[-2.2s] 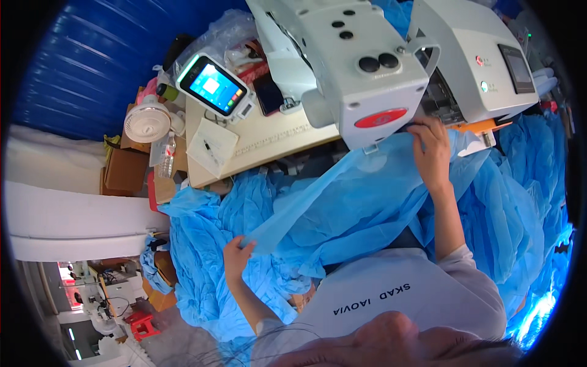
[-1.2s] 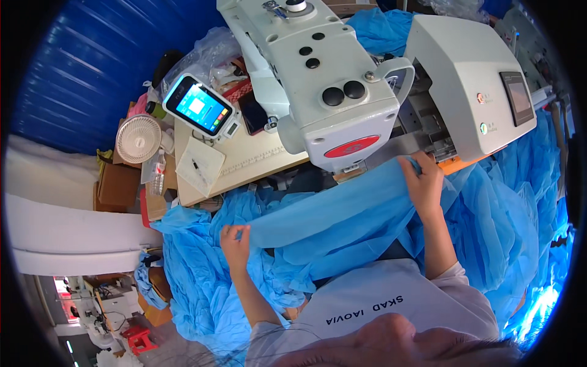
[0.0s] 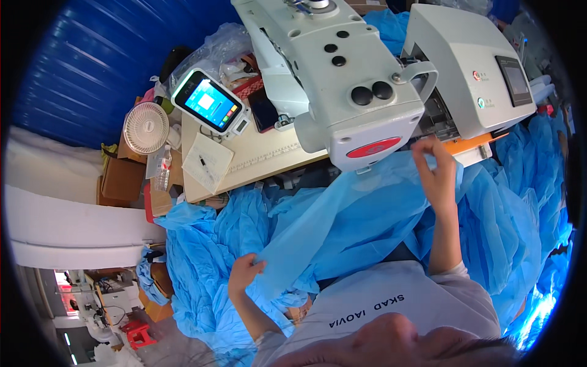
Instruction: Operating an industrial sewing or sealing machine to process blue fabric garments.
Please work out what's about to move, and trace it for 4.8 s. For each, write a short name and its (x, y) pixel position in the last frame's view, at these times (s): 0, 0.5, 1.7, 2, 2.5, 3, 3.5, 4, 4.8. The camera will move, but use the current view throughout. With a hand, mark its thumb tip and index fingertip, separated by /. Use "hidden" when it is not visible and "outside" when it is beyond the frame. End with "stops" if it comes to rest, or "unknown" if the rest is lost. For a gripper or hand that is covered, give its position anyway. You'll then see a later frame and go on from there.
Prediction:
blue nonwoven gown: (349, 211) (342, 221) (350, 217) (346, 226) (338, 228) (405, 229) (479, 228) stops
blue nonwoven gown: hidden hidden hidden (247, 265) (252, 267) (286, 243) (308, 250) (346, 245) (324, 236)
left hand: (263, 263)/(261, 264) (235, 238)/(233, 232) (307, 247)/(308, 245) (267, 237)/(256, 236) (244, 261)/(242, 257) (254, 249)/(261, 240) (292, 290)/(284, 283) (334, 226)/(327, 210) (294, 193)/(294, 194)
right hand: (416, 150)/(419, 147) (390, 175)/(396, 163) (445, 134)/(452, 131) (468, 147)/(467, 145) (428, 219)/(422, 203) (465, 231)/(467, 211) (335, 240)/(323, 227) (395, 209)/(393, 197) (381, 159)/(387, 160)

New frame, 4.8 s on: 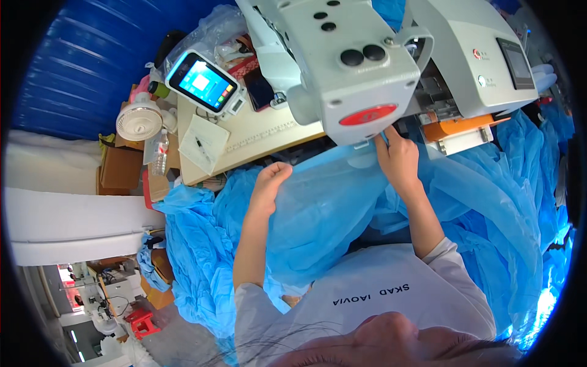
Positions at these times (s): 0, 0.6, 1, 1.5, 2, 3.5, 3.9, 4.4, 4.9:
blue nonwoven gown: (321, 216) (311, 221) (306, 218) (330, 214) (338, 202) (331, 217) (342, 210) (341, 205) (337, 209)
left hand: (290, 171)/(291, 172) (253, 251)/(249, 253) (230, 225)/(230, 221) (238, 210)/(239, 210) (257, 190)/(255, 196) (239, 207)/(241, 203) (252, 199)/(249, 209) (261, 216)/(259, 217) (239, 234)/(240, 233)
right hand: (380, 136)/(385, 138) (384, 140)/(390, 140) (368, 152)/(383, 135) (421, 141)/(426, 141) (441, 113)/(449, 112) (433, 146)/(433, 145) (436, 130)/(441, 135) (442, 108)/(447, 110) (390, 140)/(397, 125)

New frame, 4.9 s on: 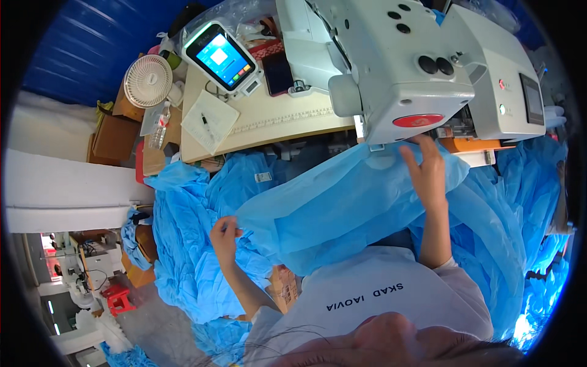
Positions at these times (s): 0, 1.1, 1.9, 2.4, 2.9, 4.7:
blue nonwoven gown: (344, 206) (344, 205) (361, 210) (353, 211) (404, 201) (490, 235)
blue nonwoven gown: hidden hidden (233, 199) (233, 199) (244, 212) (337, 202)
left hand: (235, 220)/(236, 218) (249, 181)/(242, 185) (262, 205)/(259, 206) (256, 224)/(254, 220) (285, 219)/(279, 212) (277, 170)/(281, 165)
right hand: (407, 147)/(416, 133) (420, 144)/(425, 144) (475, 147)/(477, 142) (406, 200)/(404, 188) (519, 234)/(528, 220) (411, 131)/(411, 141)

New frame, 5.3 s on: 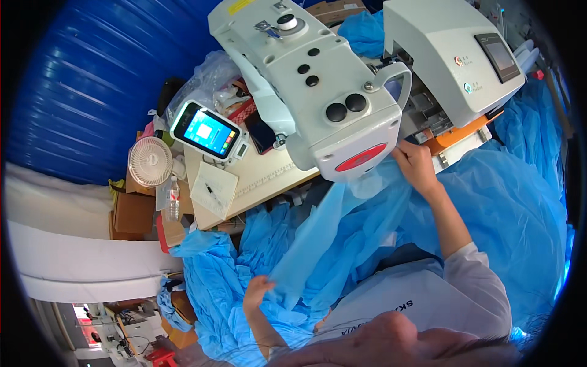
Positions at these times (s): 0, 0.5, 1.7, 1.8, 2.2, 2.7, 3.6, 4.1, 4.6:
blue nonwoven gown: (338, 234) (323, 241) (355, 228) (352, 228) (338, 237) (334, 242) (356, 224) (351, 230) (338, 243)
left hand: (275, 283)/(273, 285) (246, 270)/(252, 269) (267, 236)/(264, 239) (277, 254)/(270, 251) (257, 277)/(256, 279) (237, 263)/(236, 258) (266, 237)/(264, 248) (270, 255)/(269, 256) (253, 271)/(254, 266)
right hand: (393, 151)/(401, 157) (366, 182)/(385, 161) (434, 123)/(441, 118) (434, 124)/(440, 119) (404, 160)/(403, 151) (369, 173)/(383, 161) (438, 139)/(444, 136) (432, 132)/(441, 121) (386, 167)/(389, 157)

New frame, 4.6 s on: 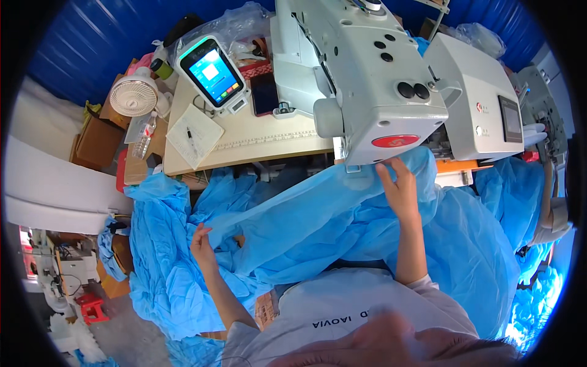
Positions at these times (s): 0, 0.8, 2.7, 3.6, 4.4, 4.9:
blue nonwoven gown: (316, 225) (327, 221) (424, 232) (469, 243) stops
blue nonwoven gown: hidden hidden (235, 251) (296, 251) (318, 225) (302, 226)
left hand: (208, 232)/(210, 228) (228, 210)/(225, 211) (223, 251)/(225, 253) (275, 203)/(271, 186) (265, 198)/(270, 193) (233, 206)/(234, 203)
right hand: (382, 168)/(386, 161) (410, 174)/(415, 176) (520, 311)/(526, 304) (354, 218)/(354, 209) (383, 175)/(383, 178) (386, 181)/(376, 182)

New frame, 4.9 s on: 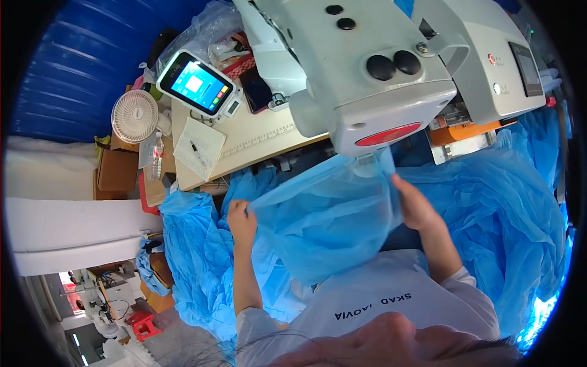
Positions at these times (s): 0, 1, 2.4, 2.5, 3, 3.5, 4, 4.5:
blue nonwoven gown: (321, 220) (337, 222) (332, 218) (327, 218) (343, 221) (341, 214) (356, 207) (343, 215)
left hand: (251, 209)/(252, 205) (236, 207)/(239, 203) (241, 252)/(242, 252) (221, 245)/(220, 243) (252, 211)/(253, 213) (253, 207)/(247, 215) (272, 201)/(266, 199) (252, 257)/(249, 257)
right hand: (401, 161)/(391, 162) (430, 155)/(437, 151) (407, 142)/(413, 130) (394, 148)/(404, 132) (424, 165)/(424, 162) (424, 139)/(431, 140) (448, 117)/(458, 112) (415, 136)/(421, 125)

